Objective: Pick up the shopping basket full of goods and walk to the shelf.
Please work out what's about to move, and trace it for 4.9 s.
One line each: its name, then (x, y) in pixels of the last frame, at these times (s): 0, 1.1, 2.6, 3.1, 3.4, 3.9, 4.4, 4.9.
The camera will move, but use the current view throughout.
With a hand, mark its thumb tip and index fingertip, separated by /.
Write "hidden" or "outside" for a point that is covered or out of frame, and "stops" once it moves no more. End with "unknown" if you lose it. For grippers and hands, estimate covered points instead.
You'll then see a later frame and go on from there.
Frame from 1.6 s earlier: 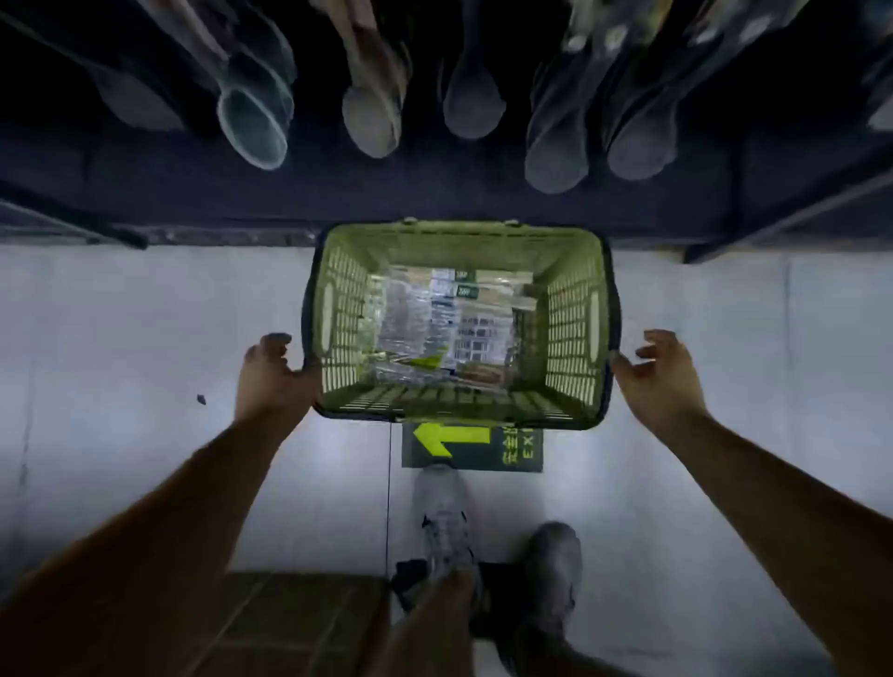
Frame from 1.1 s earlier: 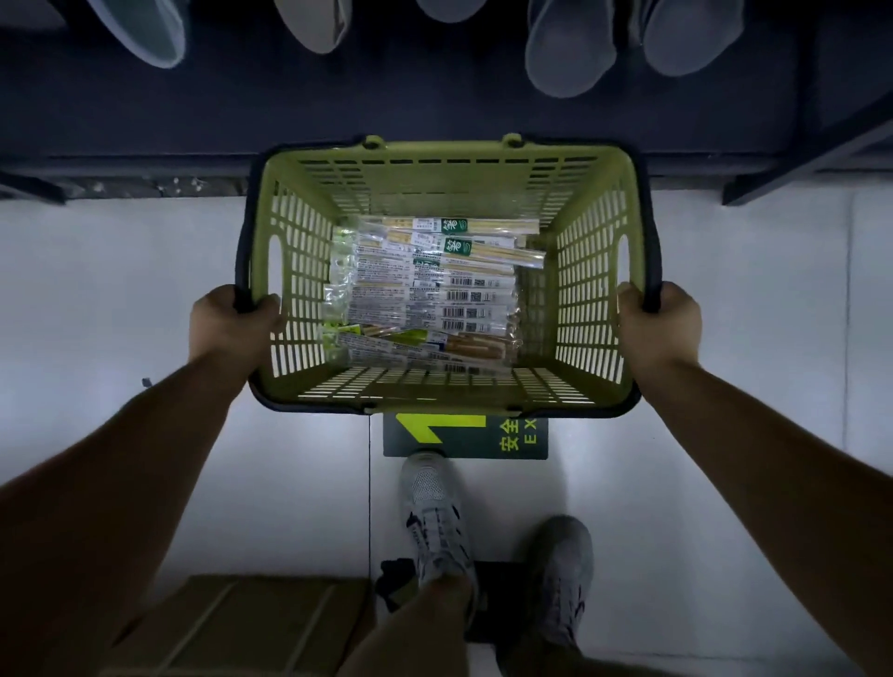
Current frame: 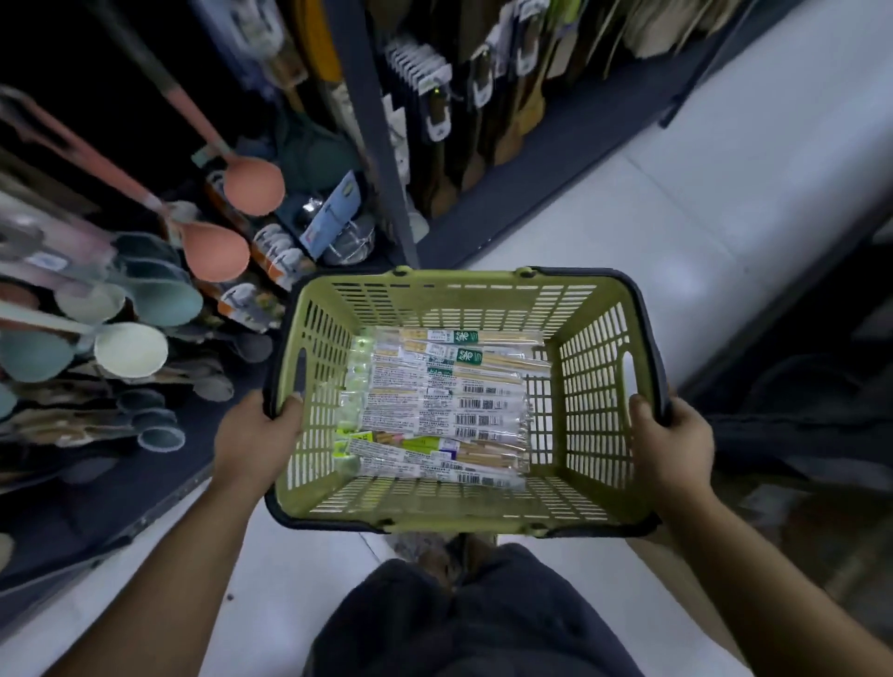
green shopping basket: (465, 401) (740, 111) outside outside outside outside outside outside
left hand: (293, 393)/(292, 414) (617, 20)/(604, 35) outside outside outside outside outside outside
right hand: (642, 396)/(636, 405) outside/(869, 226) outside outside outside outside outside outside

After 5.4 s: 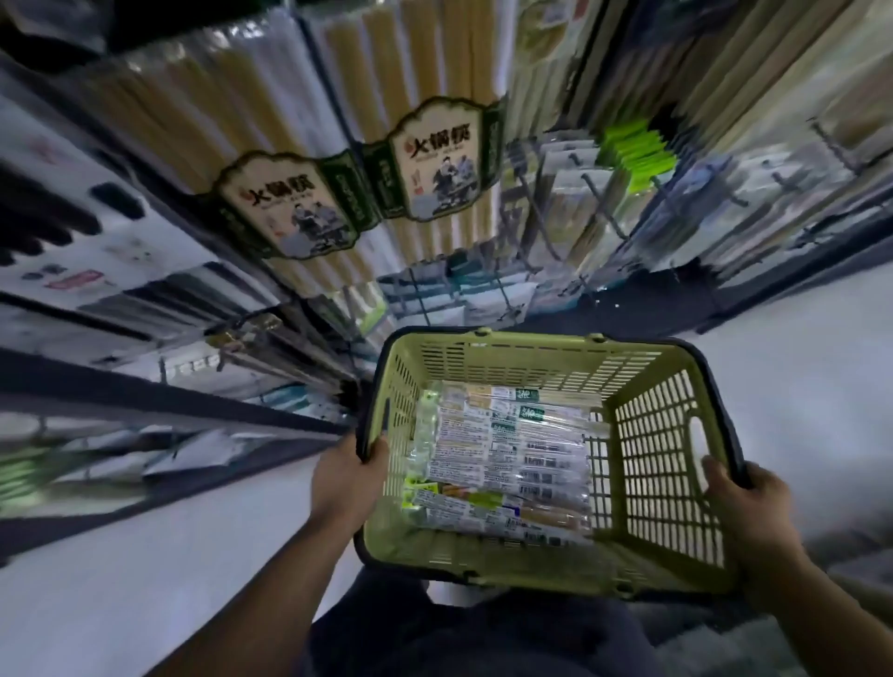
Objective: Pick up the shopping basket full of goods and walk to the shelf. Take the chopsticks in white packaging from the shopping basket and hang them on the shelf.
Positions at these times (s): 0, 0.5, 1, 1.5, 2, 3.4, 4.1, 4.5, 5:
green shopping basket: (548, 463) (488, 484) (468, 470) (467, 459) stops
bunch of white chopstick packs: hidden hidden hidden hidden hidden (443, 442) (425, 432) (393, 465) (396, 469)
left hand: (379, 435)/(374, 453) (341, 518)/(343, 542) (360, 499)/(359, 516) (383, 479)/(382, 495) (386, 476)/(387, 489) (382, 463)/(384, 477) (402, 457)/(398, 456) (395, 456)/(400, 458) (401, 465)/(403, 463)
right hand: (709, 465)/(707, 482) (604, 438)/(611, 460) (557, 435)/(561, 451) (530, 421)/(538, 435) (523, 415)/(537, 424) (453, 458)/(445, 436) (440, 444)/(441, 437) (431, 461)/(436, 461) (442, 458)/(441, 443)

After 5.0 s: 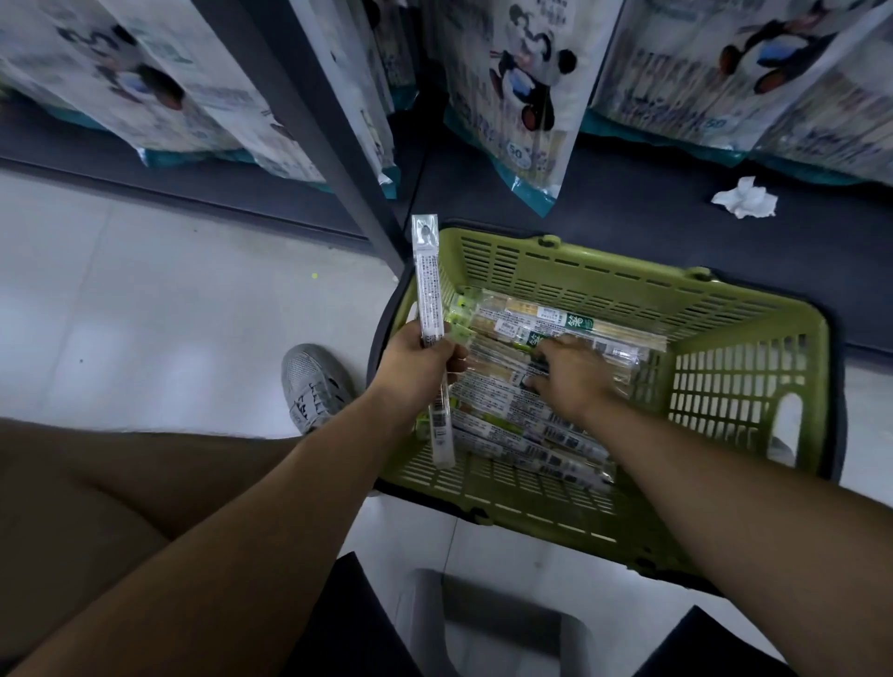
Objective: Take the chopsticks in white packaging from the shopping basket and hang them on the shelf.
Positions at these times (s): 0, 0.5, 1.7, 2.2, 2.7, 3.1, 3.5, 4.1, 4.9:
bunch of white chopstick packs: (434, 339) (447, 346) (436, 346) (463, 351) (569, 365) outside hidden hidden hidden
left hand: (447, 337)/(453, 338) (458, 334)/(460, 336) (451, 316)/(448, 329) (477, 306)/(478, 301) (592, 290)/(600, 256) unknown
right hand: (524, 378)/(537, 352) (518, 350)/(524, 346) (523, 394)/(530, 372) (523, 342)/(534, 350) (575, 371)/(575, 299) unknown

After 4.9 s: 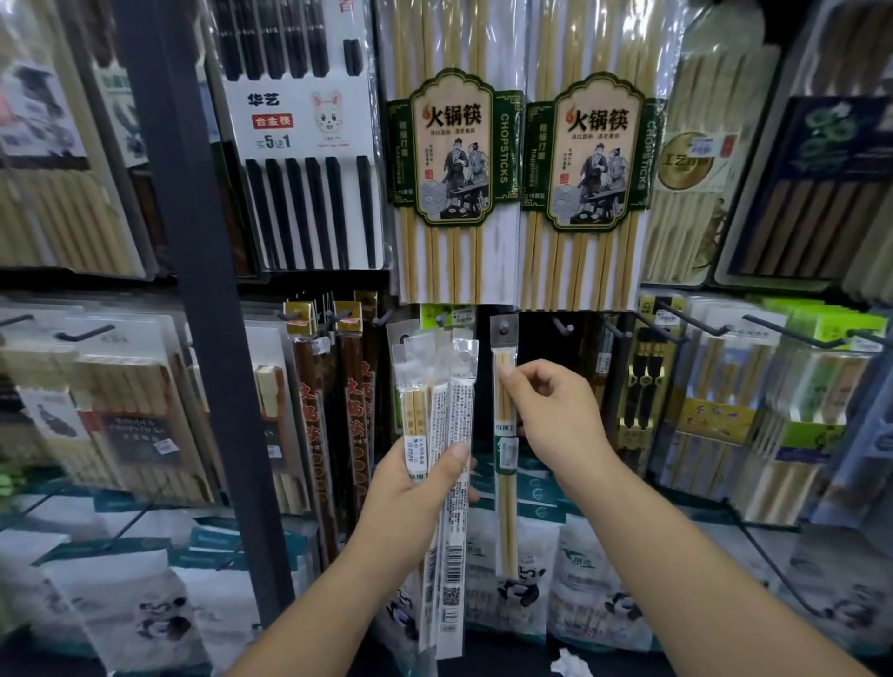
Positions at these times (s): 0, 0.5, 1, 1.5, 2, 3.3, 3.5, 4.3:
bunch of white chopstick packs: (435, 486) (439, 483) (429, 472) (428, 469) (431, 469) (428, 479) (433, 480) (449, 448)
white chopstick pack with green label: (505, 447) (491, 417) (491, 417) (491, 417) hidden hidden hidden hidden
white chopstick pack with barcode: (456, 496) (460, 490) (492, 457) (511, 470) (499, 422) (477, 451) hidden hidden
white chopstick pack with barcode: hidden hidden (449, 477) (447, 471) (449, 476) (497, 489) (495, 473) hidden
white chopstick pack with barcode: hidden hidden hidden hidden hidden (438, 498) (443, 501) (477, 476)
left hand: (462, 441)/(464, 424) (469, 433)/(472, 414) (458, 427)/(465, 426) (456, 427)/(462, 423) (460, 426)/(462, 412) (450, 411)/(454, 435) (456, 411)/(460, 437) (478, 405)/(487, 393)
right hand: (504, 359)/(502, 389) (501, 379)/(502, 389) (492, 369)/(494, 383) (510, 348)/(504, 378) (504, 355)/(505, 385) (507, 359)/(505, 381) (507, 362)/(505, 383) (507, 349)/(501, 373)

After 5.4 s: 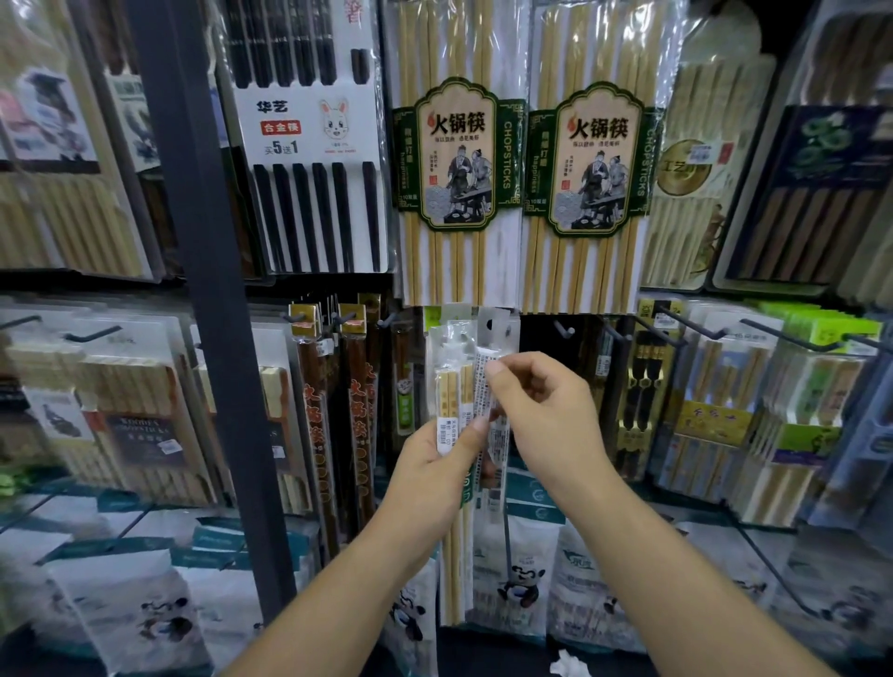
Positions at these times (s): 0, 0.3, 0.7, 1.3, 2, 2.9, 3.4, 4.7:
bunch of white chopstick packs: (453, 468) (450, 471) (443, 475) (444, 478) (462, 489) (448, 472) (447, 471) (456, 470)
white chopstick pack with barcode: (477, 454) (492, 442) (501, 472) (504, 456) hidden hidden hidden hidden
white chopstick pack with barcode: hidden hidden hidden hidden (485, 475) (511, 472) (502, 449) hidden
white chopstick pack with green label: hidden hidden hidden hidden hidden (438, 472) (439, 471) (506, 463)
left hand: (483, 415)/(498, 412) (475, 416)/(489, 411) (467, 420)/(477, 440) (466, 403)/(468, 423) (479, 412)/(500, 402) (455, 409)/(470, 408) (458, 406)/(474, 404) (474, 407)/(489, 428)
right hand: (493, 362)/(487, 377) (509, 354)/(504, 380) (510, 350)/(511, 388) (512, 351)/(518, 402) (485, 378)/(490, 374) (516, 351)/(517, 397) (510, 355)/(512, 403) (515, 335)/(509, 375)

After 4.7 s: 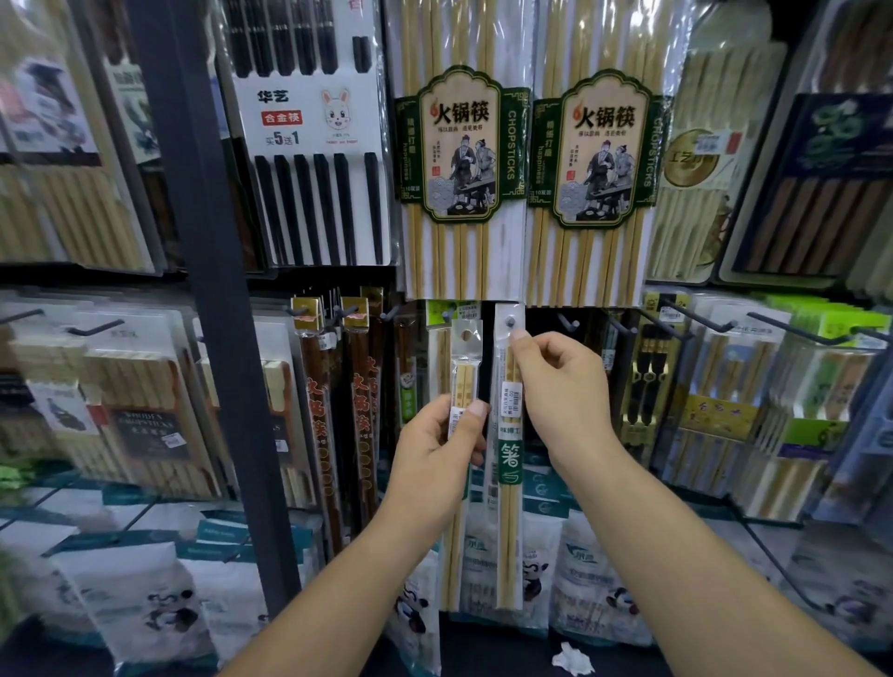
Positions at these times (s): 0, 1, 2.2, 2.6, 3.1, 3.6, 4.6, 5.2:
bunch of white chopstick packs: (459, 463) (496, 462) (500, 399) (498, 398) (498, 398) hidden hidden hidden
left hand: (477, 401)/(492, 422) (504, 389)/(516, 379) (501, 331)/(511, 328) (470, 492)/(474, 471) outside outside outside outside
right hand: (519, 328)/(513, 369) (520, 327)/(511, 361) (495, 370)/(513, 328) (514, 511)/(515, 484) outside outside outside outside

